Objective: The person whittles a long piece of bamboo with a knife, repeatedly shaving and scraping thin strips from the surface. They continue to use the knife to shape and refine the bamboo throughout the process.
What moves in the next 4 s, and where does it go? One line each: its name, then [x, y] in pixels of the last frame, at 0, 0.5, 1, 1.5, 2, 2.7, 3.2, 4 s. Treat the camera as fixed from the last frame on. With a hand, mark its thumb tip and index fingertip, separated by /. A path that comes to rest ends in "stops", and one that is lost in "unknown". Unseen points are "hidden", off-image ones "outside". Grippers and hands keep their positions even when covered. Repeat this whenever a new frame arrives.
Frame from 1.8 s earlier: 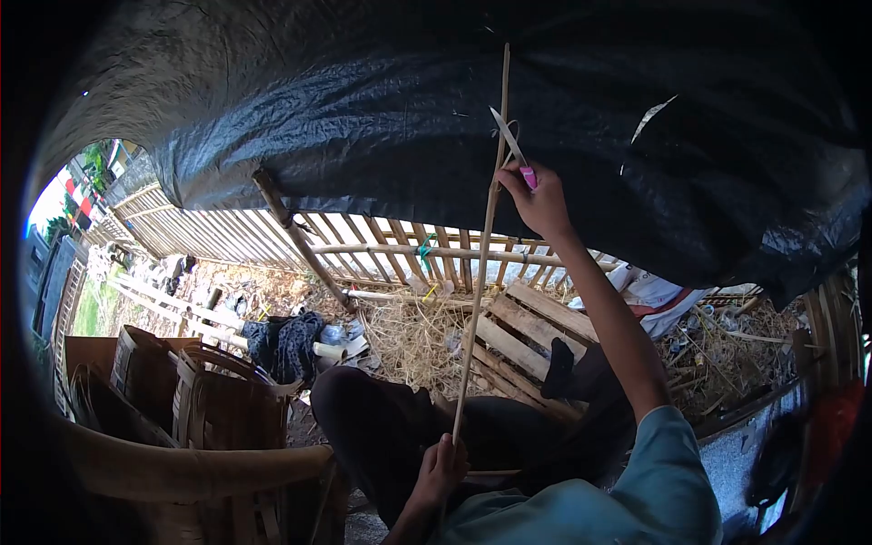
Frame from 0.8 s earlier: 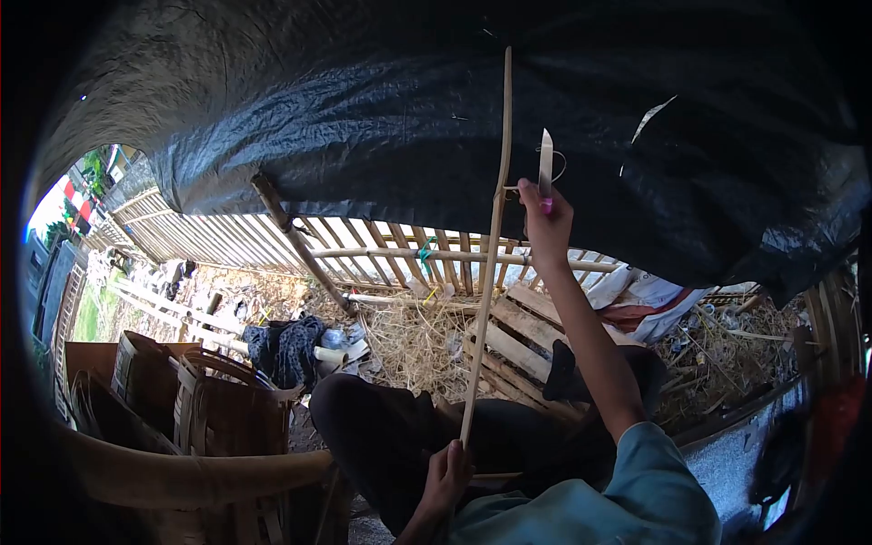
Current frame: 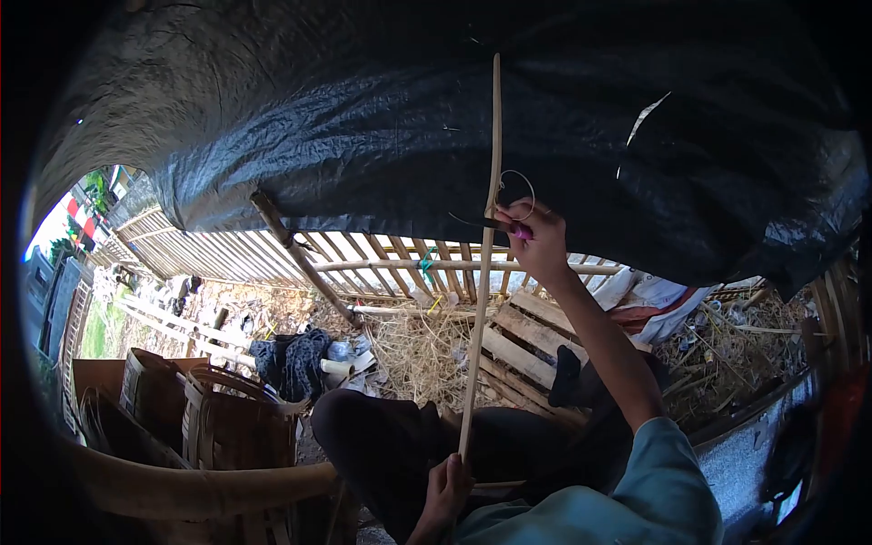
long bamboo strip: [485, 267] [475, 261] [461, 277] [479, 271] [471, 263] [460, 266] stops
knife with pink handle: [504, 226] [530, 195] [512, 230] [542, 196] [497, 252] [485, 249] [510, 213] [516, 212]
left hand: [451, 453]/[466, 476] [447, 454]/[462, 471] [444, 450]/[454, 461] [490, 258]/[483, 237] [485, 245]/[483, 242] [479, 241]/[478, 238] [480, 246]/[472, 236] [479, 235]/[479, 242]
right hand: [505, 219]/[506, 214] [510, 196]/[505, 217] [509, 223]/[515, 225] [521, 208]/[545, 192] [507, 245]/[506, 227] [491, 242]/[490, 222] [488, 228]/[487, 229] [484, 224]/[482, 229]

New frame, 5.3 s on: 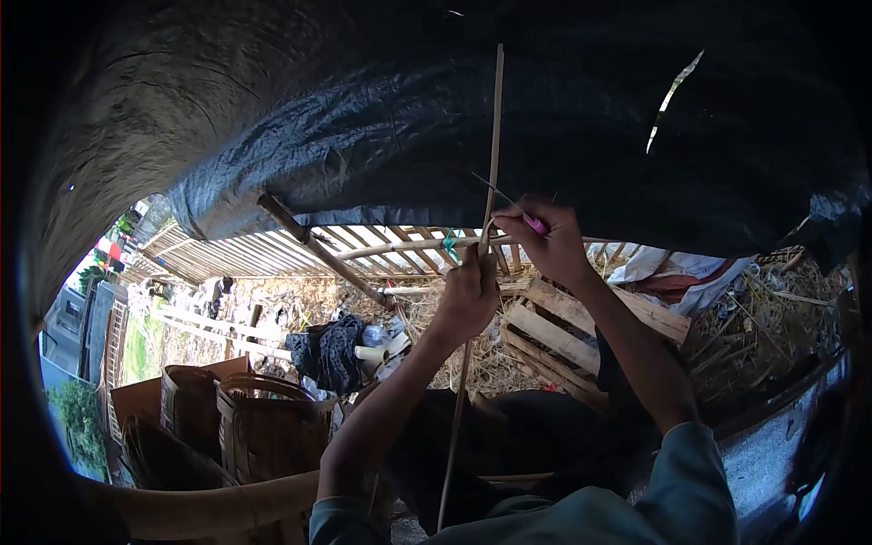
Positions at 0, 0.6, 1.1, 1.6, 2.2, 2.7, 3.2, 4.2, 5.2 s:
long bamboo strip: [477, 289] [488, 293] [487, 292] [496, 290] [500, 293] [486, 297] [490, 299] [487, 297] [470, 301]
knife with pink handle: [520, 211] [502, 274] [534, 238] [502, 228] [540, 200] [529, 251] [580, 177] [498, 224] [543, 221]
left hand: [492, 262]/[485, 255] [503, 275]/[506, 267] [509, 275]/[500, 253] [514, 279]/[505, 254] [520, 284]/[504, 261] [506, 282]/[503, 261] [512, 284]/[499, 262] [503, 288]/[496, 282] [498, 271]/[492, 287]
right hand: [500, 225]/[500, 220] [512, 281]/[500, 270] [537, 247]/[538, 235] [487, 237]/[496, 231] [526, 216]/[541, 210] [534, 261]/[533, 251] [558, 182]/[565, 186] [511, 243]/[516, 239] [550, 208]/[507, 231]

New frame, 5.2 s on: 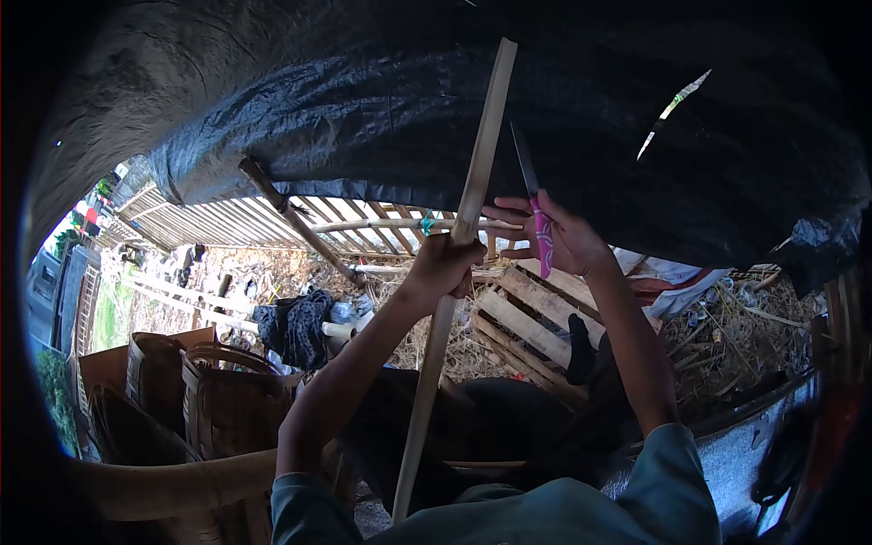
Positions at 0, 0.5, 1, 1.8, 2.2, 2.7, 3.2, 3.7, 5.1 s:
long bamboo strip: [452, 275] [448, 274] [448, 279] [445, 282] [439, 290] [427, 293] [420, 336] [405, 364] [554, 365]
knife with pink handle: [534, 202] [501, 236] [517, 196] [539, 190] [488, 210] [474, 193] [498, 198] [424, 355] [535, 411]
left hand: [484, 247]/[476, 263] [480, 251]/[479, 260] [482, 253]/[471, 267] [480, 251]/[469, 260] [450, 282]/[436, 260] [429, 486]/[425, 473] [413, 459]/[424, 466] [406, 428]/[417, 438] [451, 514]/[447, 515]
right hand: [543, 189]/[496, 208] [509, 221]/[467, 239] [501, 219]/[509, 227] [513, 200]/[525, 208] [465, 225]/[474, 235] [454, 201]/[455, 212] [492, 203]/[478, 210] [425, 367]/[421, 360] [510, 417]/[511, 414]

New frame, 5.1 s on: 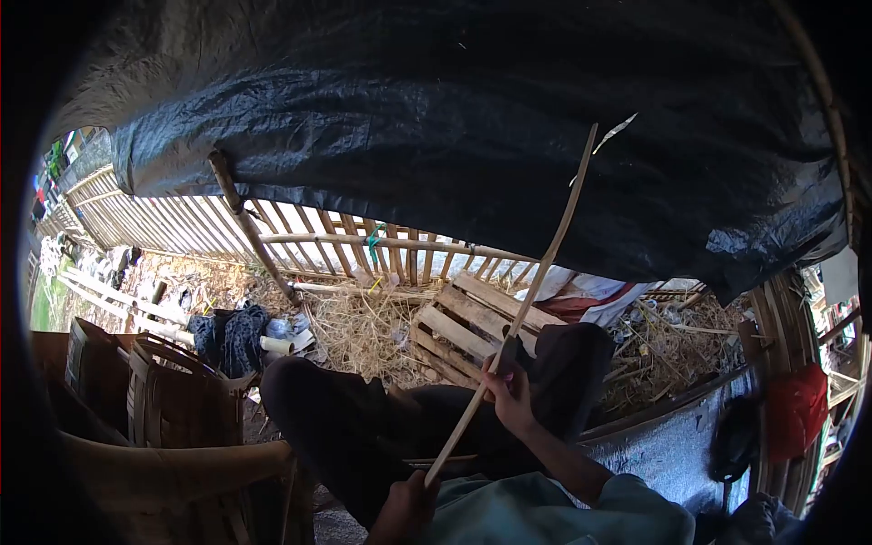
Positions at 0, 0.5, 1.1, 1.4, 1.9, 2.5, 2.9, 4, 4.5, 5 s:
long bamboo strip: [515, 328] [540, 302] [510, 290] [504, 301] [486, 286] [495, 289] [493, 304] [496, 302] [495, 302] [504, 301]
knife with pink handle: [505, 365] [541, 317] [563, 204] [562, 204] [557, 223] [546, 226] [536, 251] [479, 334] [475, 335] [509, 296]
left hand: [437, 485]/[431, 489] [486, 429]/[469, 434] [465, 402]/[463, 400] [471, 388]/[469, 392] [464, 317]/[470, 338] [467, 327]/[464, 359] [471, 336]/[468, 361] [473, 325]/[480, 338] [470, 322]/[481, 337] [481, 321]/[491, 341]
right hand: [484, 374]/[483, 371] [527, 315]/[525, 319] [552, 204]/[547, 211] [551, 203]/[549, 218] [569, 209]/[549, 213] [548, 234]/[542, 243] [524, 248]/[528, 264] [484, 341]/[491, 336] [475, 338]/[487, 334] [502, 301]/[520, 308]

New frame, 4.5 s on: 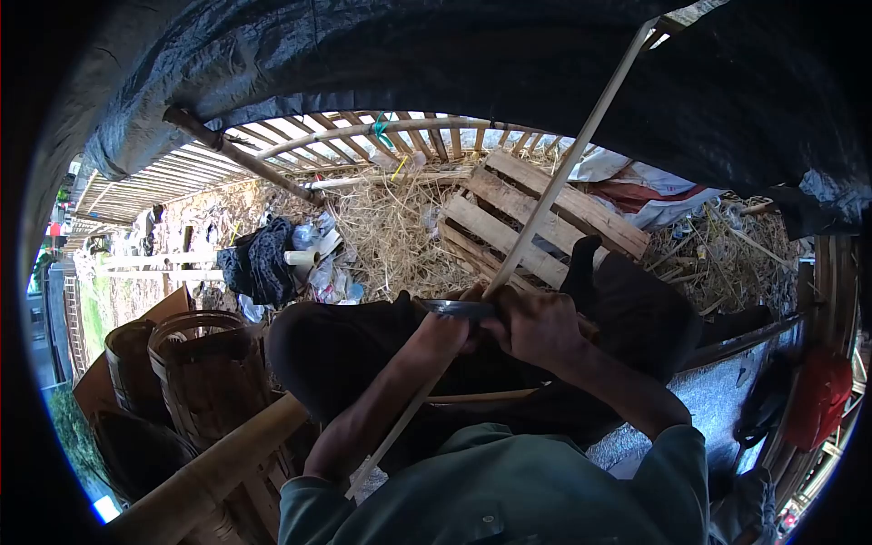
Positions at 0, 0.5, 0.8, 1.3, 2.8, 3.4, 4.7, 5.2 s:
long bamboo strip: [516, 252] [529, 254] [519, 260] [519, 266] [513, 270] [514, 270] [506, 258] [523, 249]
knife with pink handle: [482, 311] [538, 245] [534, 244] [539, 246] [592, 152] [544, 239] [525, 247] [594, 127]
left hand: [476, 287]/[493, 306] [492, 288]/[506, 316] [485, 286]/[499, 318] [512, 301]/[503, 306] [506, 307]/[498, 303] [507, 309]/[488, 311] [499, 292]/[493, 294] [507, 304]/[497, 311]
right hand: [479, 319]/[501, 303] [525, 258]/[555, 262] [532, 256]/[553, 253] [540, 244]/[564, 252] [596, 162]/[605, 182] [549, 235]/[564, 240] [511, 259]/[542, 241] [601, 134]/[610, 151]

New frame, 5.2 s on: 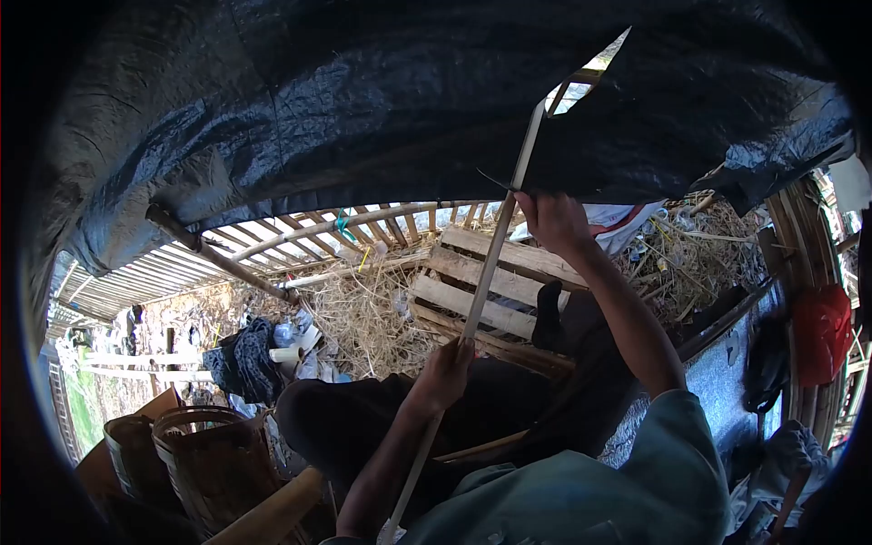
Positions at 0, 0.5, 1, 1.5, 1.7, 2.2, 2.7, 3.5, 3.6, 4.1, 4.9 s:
knife with pink handle: [515, 191] [509, 198] [479, 321] [474, 333] [474, 328] [499, 240] [475, 321] [475, 292] [472, 300] [462, 337] [482, 292]
left hand: [476, 349]/[470, 357] [476, 331]/[483, 345] [475, 333]/[480, 347] [461, 342]/[467, 346] [467, 346]/[467, 338] [474, 334]/[472, 357] [473, 343]/[472, 345] [451, 335]/[469, 332] [450, 335]/[468, 335] [459, 345]/[462, 348] [475, 340]/[474, 330]
right hand: [520, 195]/[533, 205] [507, 205]/[519, 216] [482, 331]/[502, 321] [475, 341]/[504, 334] [473, 335]/[503, 325] [502, 250]/[523, 257] [477, 331]/[498, 315] [482, 302]/[497, 294] [480, 308]/[493, 296] [464, 344]/[487, 332] [484, 298]/[504, 292]

